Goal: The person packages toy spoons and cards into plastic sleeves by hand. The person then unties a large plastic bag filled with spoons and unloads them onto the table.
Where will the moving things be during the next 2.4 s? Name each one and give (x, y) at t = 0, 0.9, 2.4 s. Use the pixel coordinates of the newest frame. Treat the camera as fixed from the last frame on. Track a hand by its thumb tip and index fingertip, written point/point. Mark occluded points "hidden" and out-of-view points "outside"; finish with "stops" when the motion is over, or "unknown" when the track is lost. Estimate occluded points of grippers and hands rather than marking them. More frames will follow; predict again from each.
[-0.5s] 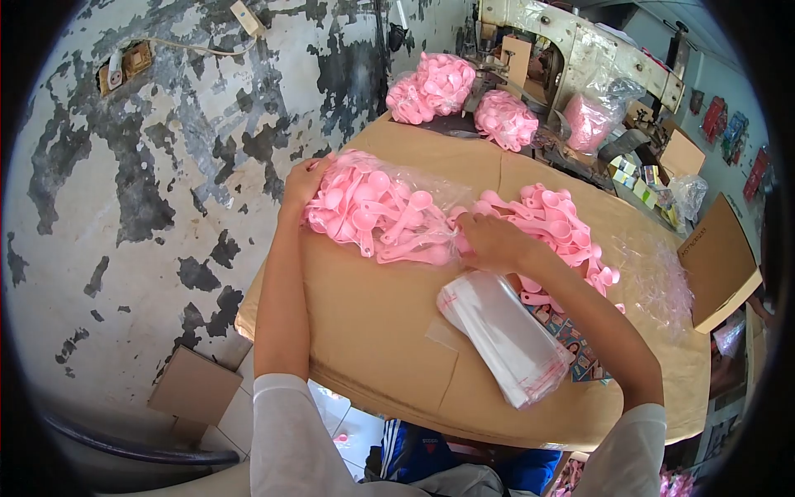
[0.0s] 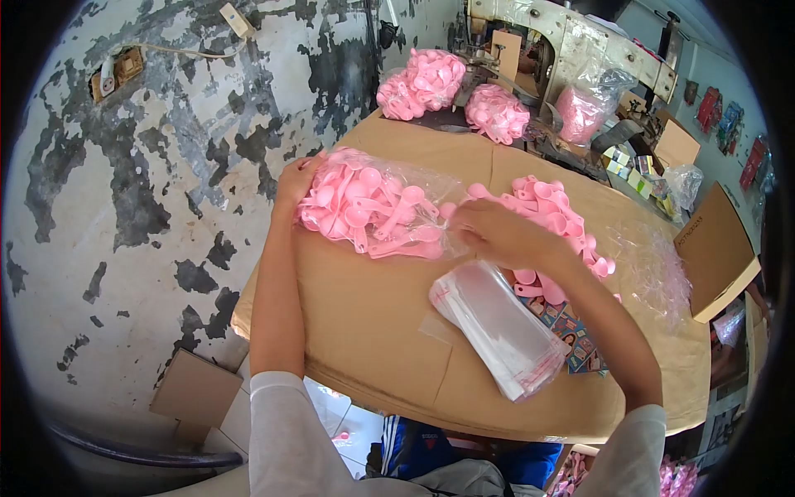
right hand: (466, 243)/(453, 229) (462, 239)/(455, 222) (480, 230)/(466, 216)

